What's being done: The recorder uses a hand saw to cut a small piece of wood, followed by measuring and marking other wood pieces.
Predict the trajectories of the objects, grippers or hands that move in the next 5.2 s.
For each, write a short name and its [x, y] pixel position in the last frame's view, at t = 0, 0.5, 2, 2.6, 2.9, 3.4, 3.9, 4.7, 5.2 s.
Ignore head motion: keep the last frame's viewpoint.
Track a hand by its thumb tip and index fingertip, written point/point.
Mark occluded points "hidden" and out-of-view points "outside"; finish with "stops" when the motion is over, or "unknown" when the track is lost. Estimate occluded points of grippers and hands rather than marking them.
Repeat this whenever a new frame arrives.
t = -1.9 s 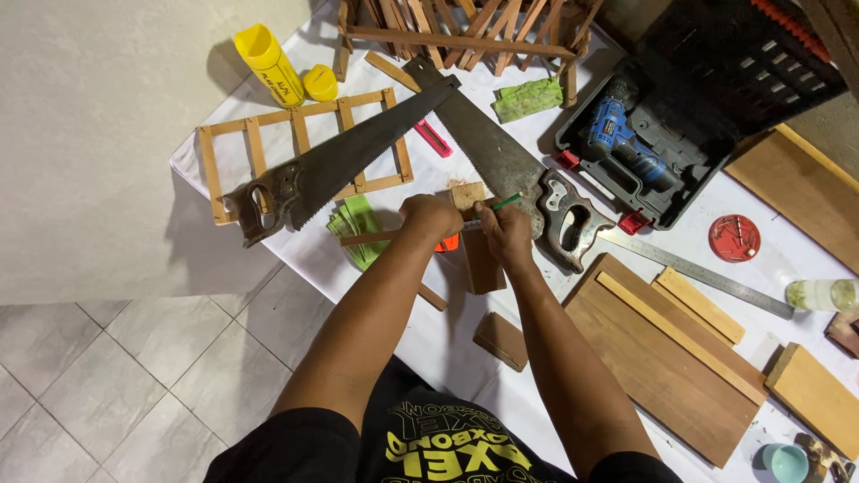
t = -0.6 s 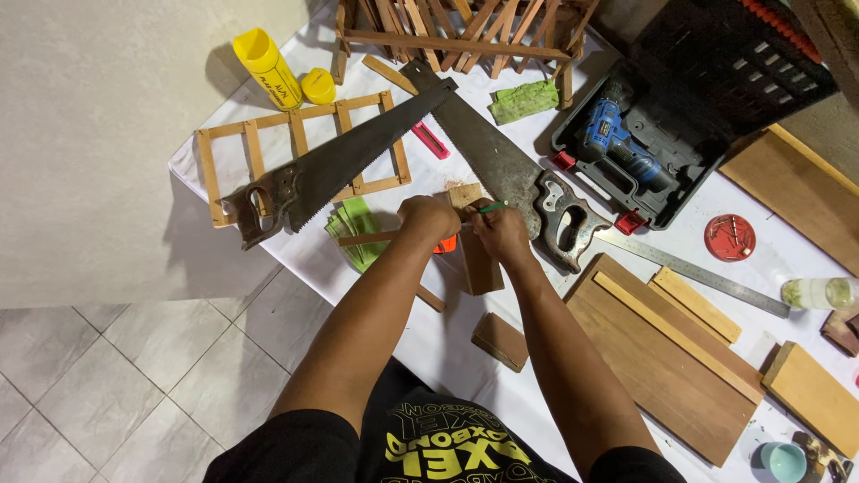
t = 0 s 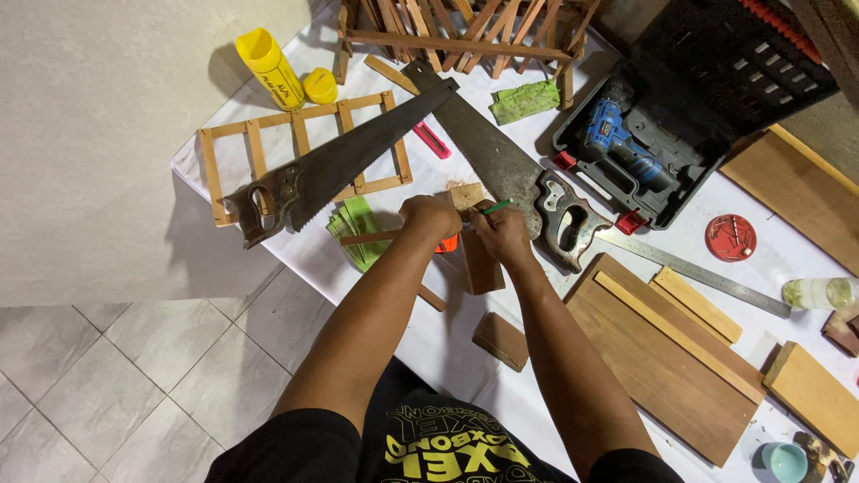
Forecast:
hand saw with grey blade and worn metallic handle: [506, 165] [506, 165] [506, 165] [490, 162] [482, 163] [492, 178] [549, 192] [607, 226] [695, 292]
green pencil: [491, 209] [511, 219] [620, 351] [608, 364] stops
orange tape measure: [446, 243] [448, 245] [610, 352] [591, 347] stops
thin reddish-brown wood strip: [408, 233] [389, 228] [339, 235] stops
left hand: [445, 224]/[433, 221] [472, 225]/[436, 210] [635, 374]/[617, 342] [522, 214]/[514, 196] [514, 185]/[529, 160] [525, 181]/[533, 165] [568, 175]/[578, 161] [670, 240]/[665, 225] [799, 337]/[793, 324]
right hand: [475, 213]/[472, 214] [493, 204]/[494, 203] [617, 390]/[642, 361] [536, 242]/[548, 225] [534, 202]/[573, 172] [544, 203]/[570, 188] [585, 220]/[621, 202] [695, 290]/[773, 281] [818, 386]/outside

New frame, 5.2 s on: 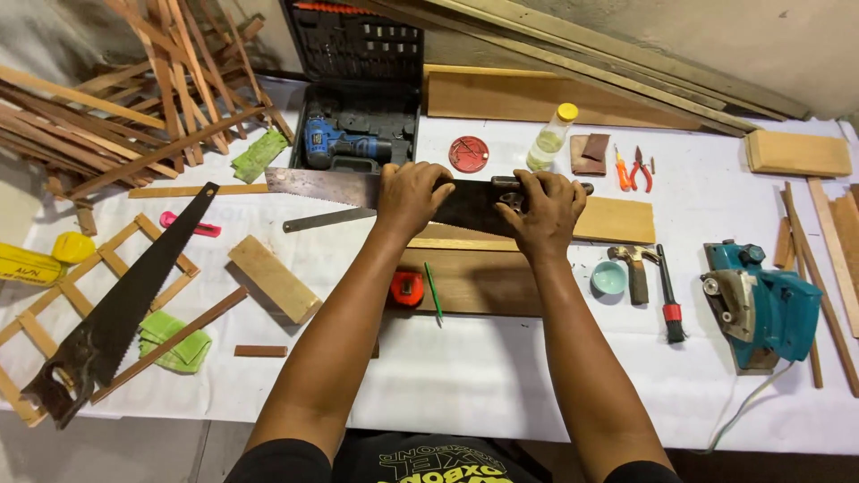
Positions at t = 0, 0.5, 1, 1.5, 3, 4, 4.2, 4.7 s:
hand saw with grey blade and worn metallic handle: [436, 200] [547, 202] [650, 198] [747, 184] [709, 192] [727, 188] stops
left hand: [454, 187]/[446, 181] [537, 188]/[535, 180] [649, 185]/[660, 170] [740, 182]/[772, 145] [728, 198]/[721, 166] [655, 215]/[654, 183] [601, 227]/[598, 196] [456, 237]/[447, 209]
right hand: [498, 208]/[518, 174] [607, 217]/[637, 186] [721, 216]/[757, 185] [825, 206]/outside [779, 193]/[793, 171] [663, 220]/[680, 195] [608, 230]/[620, 204] [463, 240]/[464, 216]

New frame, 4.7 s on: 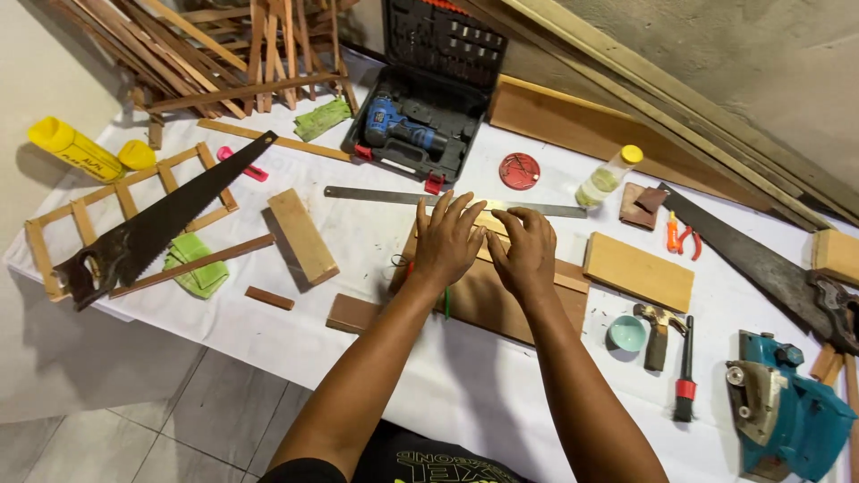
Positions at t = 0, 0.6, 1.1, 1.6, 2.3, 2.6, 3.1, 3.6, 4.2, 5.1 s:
green pencil: [447, 303] [447, 303] [447, 303] [447, 303] [447, 303] [444, 297] [439, 288] [442, 259] [355, 193] [400, 187]
thin reddish-brown wood strip: [192, 266] [192, 266] [196, 261] [220, 238] [281, 218] [277, 213] stops
left hand: [483, 231]/[482, 202] [296, 216]/[293, 195] [213, 252]/[217, 238] [240, 220]/[238, 209] [284, 212]/[281, 201] [326, 219]/[323, 206] [419, 271]/[419, 257] [425, 265]/[428, 258] [322, 201]/[321, 186] [384, 194]/[381, 185]
right hand: [488, 235]/[496, 213] [294, 216]/[291, 197] [240, 240]/[235, 227] [265, 209]/[256, 197] [318, 207]/[312, 190] [346, 212]/[340, 195] [427, 270]/[438, 265] [433, 264]/[449, 263] [337, 198]/[349, 189] [390, 189]/[396, 180]

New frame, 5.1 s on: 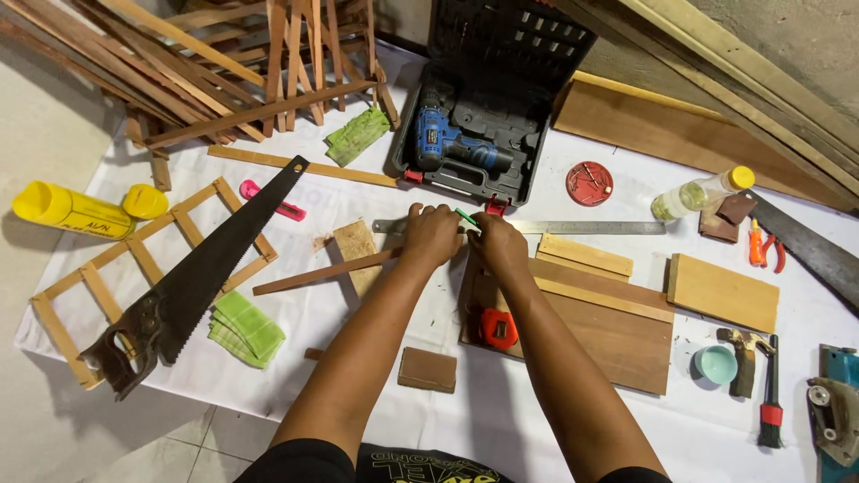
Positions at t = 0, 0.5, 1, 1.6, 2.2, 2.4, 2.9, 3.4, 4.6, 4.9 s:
green pencil: [467, 219] [473, 207] [486, 215] [486, 211] [397, 195] [374, 210] [386, 241] stops
long steel ruler: [521, 227] [523, 227] [523, 228] [520, 222] [393, 222] [382, 261] [374, 281] [373, 292] [378, 291] [380, 289]
left hand: [460, 238]/[454, 225] [455, 217]/[455, 211] [458, 219]/[463, 207] [464, 203]/[469, 199] [369, 207]/[327, 173] [357, 223]/[345, 200] [367, 244]/[351, 215] [356, 268]/[360, 232] [375, 278]/[355, 232] [378, 277]/[354, 231]
right hand: [469, 233]/[473, 220] [476, 219]/[484, 216] [491, 231]/[494, 216] [501, 215]/[496, 207] [394, 216]/[396, 210] [369, 227]/[370, 229] [378, 248]/[382, 231] stops

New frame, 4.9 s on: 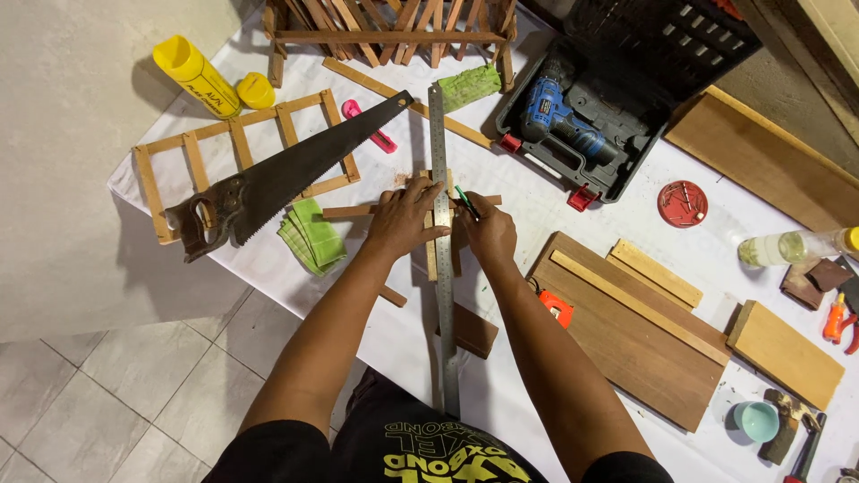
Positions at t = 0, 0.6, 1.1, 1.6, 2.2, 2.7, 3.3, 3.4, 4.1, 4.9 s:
green pencil: [467, 203] [482, 192] [477, 201] [474, 217] [474, 216] [456, 217] [453, 222] [453, 224] [587, 245] [607, 239]
long steel ruler: [443, 248] [444, 249] [444, 249] [444, 249] [443, 248] [446, 249] [451, 248] [452, 248] [588, 256] [637, 255]
left hand: [448, 234]/[439, 184] [447, 233]/[438, 183] [438, 236]/[438, 184] [441, 234]/[437, 183] [443, 235]/[436, 184] [437, 229]/[443, 185] [446, 209]/[443, 195] [447, 208]/[443, 196] [573, 236]/[558, 210] [610, 244]/[598, 224]
right hand: [459, 208]/[465, 194] [479, 201]/[481, 192] [469, 192]/[460, 194] [462, 204]/[456, 203] [461, 202]/[455, 201] [444, 228]/[461, 230] [446, 245]/[461, 230] [449, 245]/[462, 230] [600, 276]/[607, 255] [637, 260]/[640, 239]

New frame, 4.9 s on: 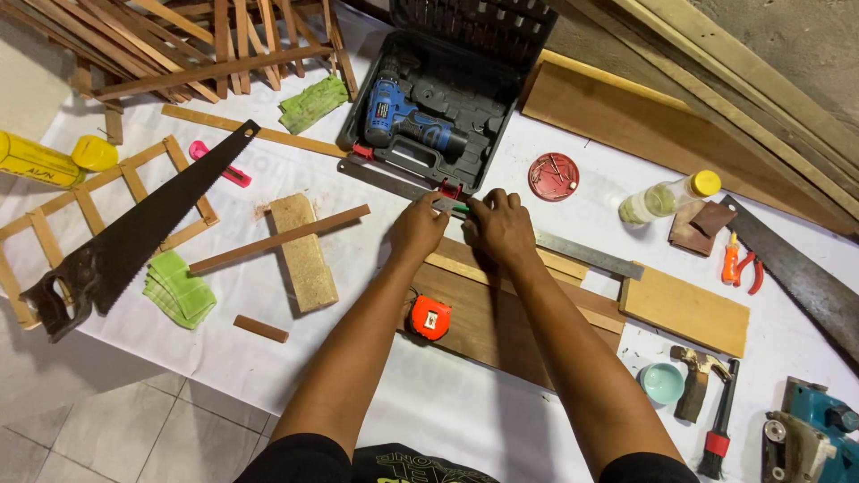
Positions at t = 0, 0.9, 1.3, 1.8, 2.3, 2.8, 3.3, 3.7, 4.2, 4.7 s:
hand saw with dark blade and brown handle: [134, 235] [134, 235] [134, 235] [134, 235] [134, 214] [141, 201] [184, 189] [256, 202] [284, 224] [304, 198]
green pencil: [458, 208] [356, 225] [329, 223] [348, 245] stops
left hand: [449, 214]/[438, 195] [346, 234]/[343, 218] [311, 233]/[315, 218] [169, 220]/[168, 209] [120, 226]/[111, 202] [102, 202]/[122, 194] [134, 199]/[160, 199] [237, 205]/[250, 206] [268, 201]/[272, 204] [286, 220]/[275, 196]
right hand: [469, 224]/[469, 202] [355, 236]/[360, 231] [329, 231]/[333, 221] [176, 230]/[174, 215] [135, 231]/[136, 207] [140, 200]/[166, 180] [197, 191]/[208, 194] [254, 249]/[266, 219] [269, 375]/[272, 296] [331, 278]/[335, 238]

